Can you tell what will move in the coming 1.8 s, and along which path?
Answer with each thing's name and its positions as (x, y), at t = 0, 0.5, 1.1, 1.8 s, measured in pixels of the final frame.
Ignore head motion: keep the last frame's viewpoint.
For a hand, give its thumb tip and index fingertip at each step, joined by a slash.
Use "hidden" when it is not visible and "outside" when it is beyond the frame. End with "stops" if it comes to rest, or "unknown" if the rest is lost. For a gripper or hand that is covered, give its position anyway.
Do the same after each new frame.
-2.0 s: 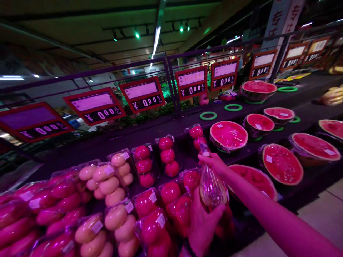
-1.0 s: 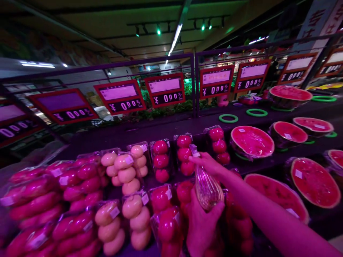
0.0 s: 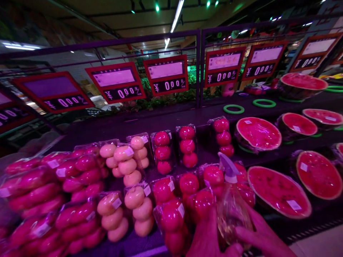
clear spray bottle: (233, 205) (245, 226) outside outside
left hand: (242, 248)/(221, 204) (254, 205)/(234, 187) outside/(332, 248) outside
right hand: (235, 226)/(222, 198) outside/(238, 224) outside outside

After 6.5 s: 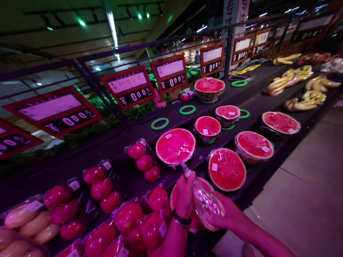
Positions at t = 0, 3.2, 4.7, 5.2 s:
clear spray bottle: (203, 199) (259, 147) (302, 162) (322, 157)
left hand: (194, 171)/(194, 176) (250, 125)/(246, 131) (291, 144)/(283, 151) (309, 138)/(301, 147)
right hand: (208, 217)/(201, 192) (266, 160)/(251, 148) (324, 173)/(296, 167) (342, 163)/(315, 163)

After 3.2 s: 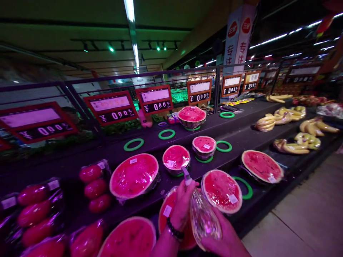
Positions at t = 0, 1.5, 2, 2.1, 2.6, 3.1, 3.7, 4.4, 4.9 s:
clear spray bottle: (200, 213) (257, 248) (283, 248) (283, 238) (302, 247) (308, 245) (280, 207) (232, 155) (235, 145)
left hand: (194, 181)/(196, 184) (247, 215)/(243, 219) (271, 212)/(266, 219) (270, 205)/(267, 212) (284, 212)/(279, 220) (291, 211)/(279, 214) (270, 182)/(262, 186) (224, 140)/(223, 144) (227, 130)/(227, 138)
right hand: (199, 238)/(200, 207) outside/(253, 252) outside/(278, 253) outside/(277, 243) outside/(297, 255) outside/(300, 248) (297, 223)/(274, 209) (237, 160)/(231, 158) (240, 146)/(235, 150)

